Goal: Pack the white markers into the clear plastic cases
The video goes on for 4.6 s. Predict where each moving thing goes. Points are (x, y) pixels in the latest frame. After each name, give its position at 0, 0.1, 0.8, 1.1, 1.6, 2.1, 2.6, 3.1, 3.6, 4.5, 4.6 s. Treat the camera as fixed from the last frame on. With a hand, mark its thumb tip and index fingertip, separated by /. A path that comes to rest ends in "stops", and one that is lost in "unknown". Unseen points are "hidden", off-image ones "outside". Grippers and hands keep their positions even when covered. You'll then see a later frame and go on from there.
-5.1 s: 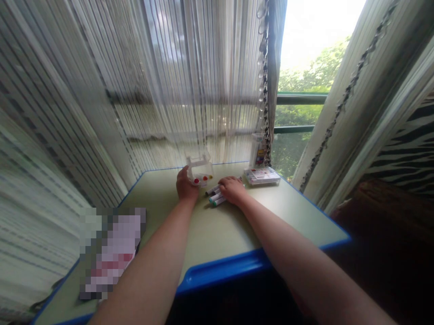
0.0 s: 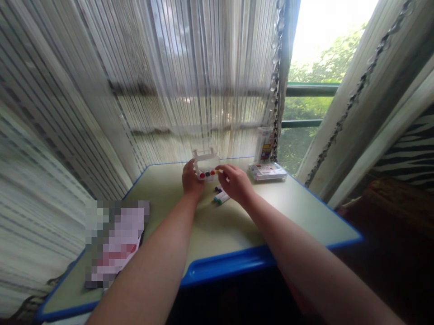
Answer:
white marker with purple cap: (220, 188) (220, 188) (220, 188) (224, 180) (236, 158) (216, 173) (215, 173) (212, 171) stops
right hand: (221, 174)/(215, 171) (228, 173)/(222, 167) (227, 184)/(222, 181) (228, 181)/(223, 176) (233, 162)/(244, 158) (213, 176)/(215, 174) (213, 177)/(211, 170) (213, 177)/(211, 170) (216, 176)/(210, 171) (218, 174)/(213, 167) (226, 170)/(220, 165)

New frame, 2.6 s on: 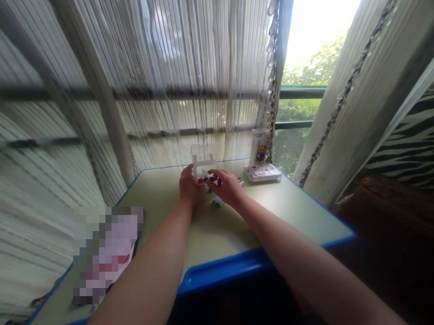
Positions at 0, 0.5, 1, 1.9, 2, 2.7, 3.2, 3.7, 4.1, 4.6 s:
white marker with dark blue cap: (213, 189) (213, 189) (213, 189) (213, 189) (213, 189) (213, 189) (229, 179) (228, 169) (232, 164) (230, 167)
right hand: (209, 181)/(207, 173) (209, 180)/(206, 174) (212, 179)/(206, 174) (214, 177)/(209, 171) (221, 173)/(216, 168) (229, 185)/(224, 184) (232, 179)/(226, 177) (220, 173)/(219, 171) (222, 167)/(224, 166) (226, 164)/(223, 167)

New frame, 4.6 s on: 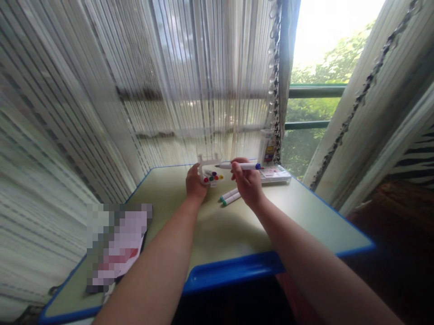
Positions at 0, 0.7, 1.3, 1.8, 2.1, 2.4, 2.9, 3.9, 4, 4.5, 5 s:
white marker with dark blue cap: (238, 166) (217, 176) (211, 176) (208, 176) (207, 174) (207, 175) (205, 174) (206, 174) (205, 174) (207, 174) (209, 175)
white marker with light blue cap: (229, 195) (229, 195) (229, 195) (229, 195) (229, 195) (223, 194) (218, 194) (230, 173) (235, 172) (228, 180) (228, 178)
right hand: (233, 163)/(230, 166) (215, 182)/(212, 177) (214, 186)/(210, 176) (233, 190)/(227, 185) (231, 195)/(226, 192) (230, 194)/(227, 190) (227, 194)/(221, 191) (237, 173)/(229, 170) (239, 171)/(233, 168) (235, 175)/(232, 176) (229, 179)/(223, 176)

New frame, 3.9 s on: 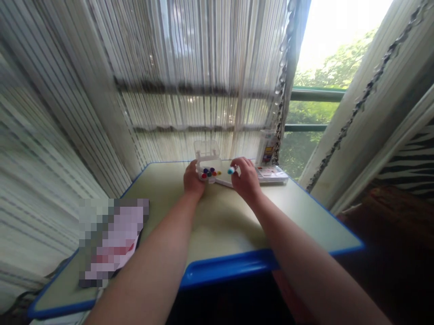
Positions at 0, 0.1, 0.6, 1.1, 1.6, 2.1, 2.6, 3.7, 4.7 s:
white marker with light blue cap: (234, 170) (240, 168) (237, 174) (232, 174) (226, 177) (224, 174) (220, 172) stops
white marker with green cap: (224, 183) (224, 183) (224, 183) (224, 183) hidden hidden hidden (230, 174) (233, 163)
right hand: (236, 172)/(229, 168) (239, 169)/(233, 166) (235, 173)/(232, 174) (229, 177)/(223, 174) (223, 179)/(220, 174) (222, 178)/(218, 171) (221, 175)/(218, 170) (235, 179)/(229, 174) (235, 169)/(235, 149)

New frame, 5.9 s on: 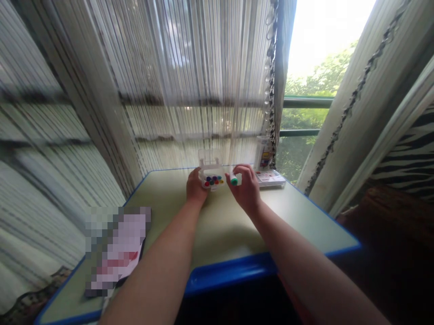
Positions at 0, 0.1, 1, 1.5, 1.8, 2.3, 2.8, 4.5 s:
clear plastic marker case with flip lid: (212, 176) (213, 177) (213, 176) (214, 176) (214, 175) (215, 176) (214, 174) (219, 181)
white marker with green cap: (233, 179) (236, 177) (227, 181) (222, 184) (224, 181) (223, 179) (217, 179) (219, 182)
left hand: (207, 180)/(204, 171) (207, 180)/(204, 170) (208, 178)/(204, 171) (211, 180)/(207, 170) (211, 180)/(206, 169) (210, 179)/(206, 170) (209, 178)/(204, 169) (217, 184)/(214, 175)
right hand: (229, 175)/(233, 175) (229, 175)/(237, 177) (221, 180)/(228, 181) (213, 185)/(219, 183) (217, 181)/(221, 181) (218, 180)/(221, 172) (217, 181)/(216, 174) (221, 191)/(223, 168)

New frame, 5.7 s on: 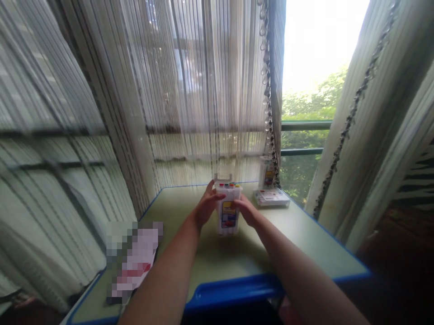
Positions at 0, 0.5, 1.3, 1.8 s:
clear plastic marker case with flip lid: (229, 209) (226, 211) (223, 201) (221, 203)
left hand: (227, 196)/(225, 179) (219, 189)/(218, 182) (222, 187)/(217, 174) (220, 181)/(215, 173)
right hand: (232, 204)/(225, 198) (227, 203)/(223, 198) (224, 207)/(224, 194) (223, 207)/(222, 195)

